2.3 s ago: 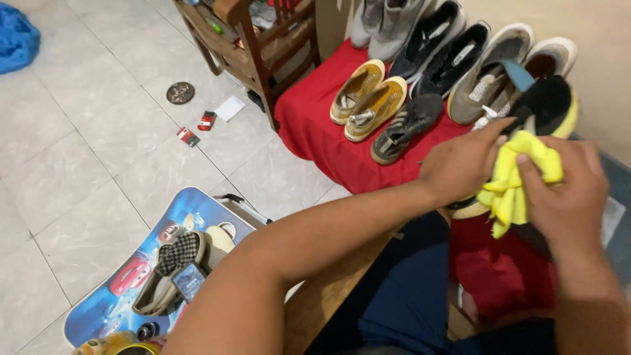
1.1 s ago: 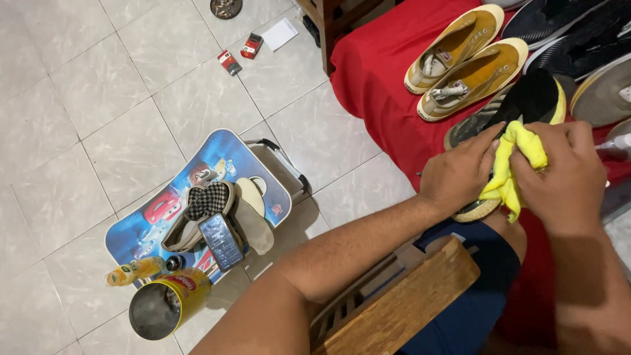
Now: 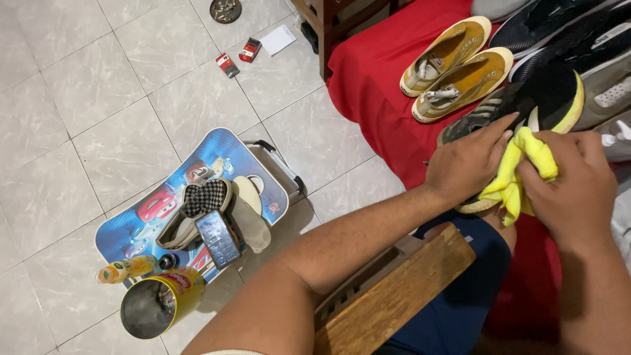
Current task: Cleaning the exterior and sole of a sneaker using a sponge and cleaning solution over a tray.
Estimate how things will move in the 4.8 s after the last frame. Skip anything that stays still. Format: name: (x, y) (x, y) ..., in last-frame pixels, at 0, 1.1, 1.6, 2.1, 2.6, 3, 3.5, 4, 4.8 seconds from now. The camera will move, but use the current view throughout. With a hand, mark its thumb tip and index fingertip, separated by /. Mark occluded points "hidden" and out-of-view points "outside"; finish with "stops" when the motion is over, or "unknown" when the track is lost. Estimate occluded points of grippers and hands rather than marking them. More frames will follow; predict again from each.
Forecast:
black sneaker with neon yellow sole: (527, 123) (630, 208) (601, 185) (582, 173) outside outside outside outside outside
yellow cleaning cloth: (519, 170) outside (620, 202) (588, 207) outside outside outside outside outside
left hand: (506, 141)/(515, 113) (619, 195)/(628, 168) (592, 176)/(595, 152) (582, 176)/(586, 154) outside outside outside outside outside
right hand: (527, 161)/(539, 135) outside outside (597, 202)/(603, 181) outside outside outside outside outside

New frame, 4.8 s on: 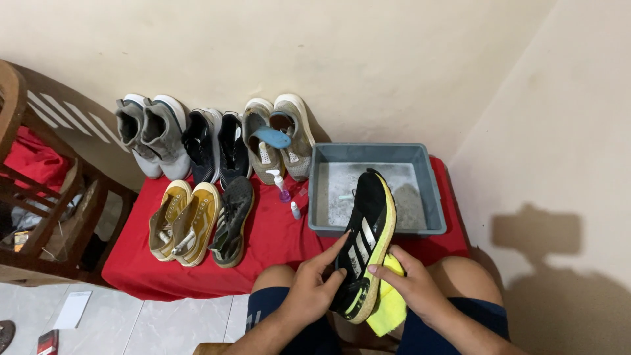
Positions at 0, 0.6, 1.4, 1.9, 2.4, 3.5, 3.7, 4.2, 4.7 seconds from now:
black sneaker with neon yellow sole: (367, 245) (388, 233) (384, 240) (371, 233) (379, 239) (381, 249) (376, 253) (359, 247) (329, 227)
yellow cleaning cloth: (388, 299) (392, 294) (400, 294) (397, 288) (398, 308) hidden hidden (410, 242) (389, 258)
left hand: (346, 268)/(350, 230) (352, 279)/(377, 254) (353, 277)/(344, 226) (333, 253)/(340, 240) (354, 267)/(355, 242) (353, 263)/(339, 228) (355, 268)/(352, 243) (356, 268)/(340, 237) (339, 247)/(314, 226)
right hand: (371, 267)/(366, 254) (386, 261)/(384, 259) (393, 262)/(389, 258) (386, 247)/(381, 244) (367, 277)/(389, 234) (399, 248)/(388, 252) (399, 247)/(384, 250) (398, 244)/(396, 230) (386, 271)/(379, 254)

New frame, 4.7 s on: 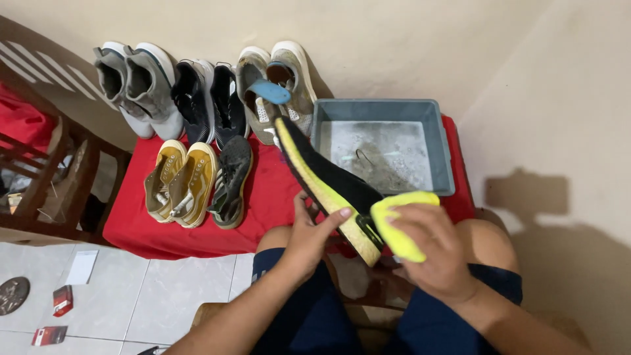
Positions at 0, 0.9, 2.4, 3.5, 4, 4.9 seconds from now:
black sneaker with neon yellow sole: (333, 189) (331, 185) (342, 194) (343, 197) stops
yellow cleaning cloth: (399, 223) (377, 253) (389, 265) (390, 268) stops
left hand: (344, 211)/(318, 189) (349, 208)/(316, 185) (357, 211)/(329, 191) (358, 212)/(329, 194) (355, 210)/(328, 196) (355, 210)/(333, 200)
right hand: (395, 236)/(388, 218) (375, 253)/(362, 237) (380, 250)/(370, 239) (375, 250)/(369, 238) (371, 258)/(365, 247) (372, 253)/(367, 240)

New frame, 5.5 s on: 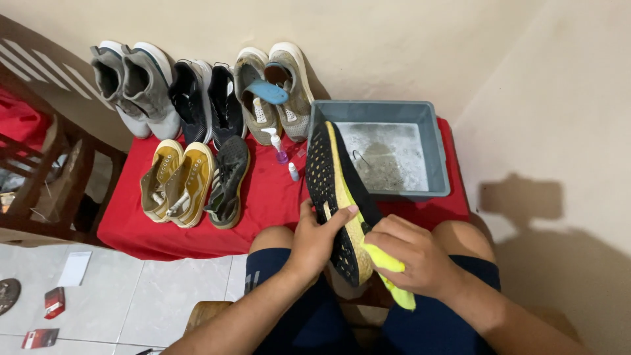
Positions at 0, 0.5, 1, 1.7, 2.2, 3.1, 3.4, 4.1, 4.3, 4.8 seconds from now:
black sneaker with neon yellow sole: (340, 197) (341, 199) (331, 179) (343, 192) (348, 192) (370, 184) (384, 193) (374, 203) (375, 198) (365, 218)
yellow cleaning cloth: (388, 268) (389, 272) (406, 248) (408, 228) (412, 224) (430, 218) (434, 214) (415, 222) (422, 223) (410, 230)
left hand: (352, 209)/(330, 197) (350, 207)/(329, 197) (359, 197)/(306, 168) (334, 206)/(318, 175) (336, 210)/(323, 187) (319, 197)/(317, 182) (334, 213)/(317, 167) (350, 224)/(350, 233) (347, 218)/(347, 233) (353, 226)/(346, 231)
right hand: (368, 253)/(364, 242) (368, 255)/(364, 243) (404, 210)/(400, 208) (392, 224)/(390, 208) (394, 220)/(399, 202) (426, 205)/(420, 197) (428, 204)/(417, 200) (407, 216)/(391, 214) (406, 223)/(393, 220) (400, 221)/(385, 222)

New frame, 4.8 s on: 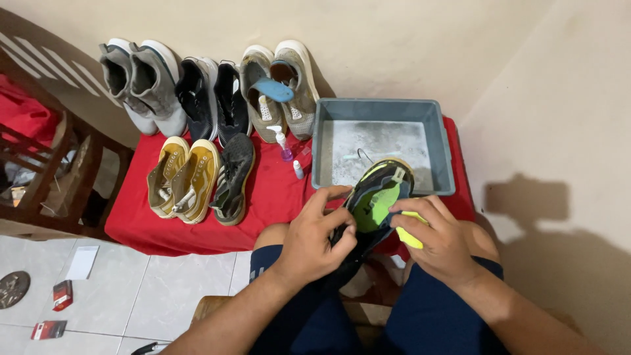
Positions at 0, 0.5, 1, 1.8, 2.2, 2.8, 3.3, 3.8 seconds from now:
black sneaker with neon yellow sole: (367, 217) (368, 229) (351, 191) (313, 166) (327, 171) (346, 93) (332, 107) (333, 103)
yellow cleaning cloth: (411, 230) (412, 238) (410, 232) (408, 231) (411, 244) (416, 239) (413, 229) (412, 238)
left hand: (354, 225)/(347, 229) (368, 230)/(359, 198) (339, 209)/(328, 181) (299, 185)/(287, 165) (309, 188)/(302, 168) (323, 99)/(325, 84) (313, 113)/(312, 104) (309, 115)/(305, 104)
right hand: (401, 221)/(387, 221) (416, 214)/(407, 209) (412, 198)/(425, 176) (418, 188)/(423, 182) (412, 197)/(408, 196) (414, 197)/(412, 199) (412, 192)/(407, 201) (409, 197)/(406, 200)

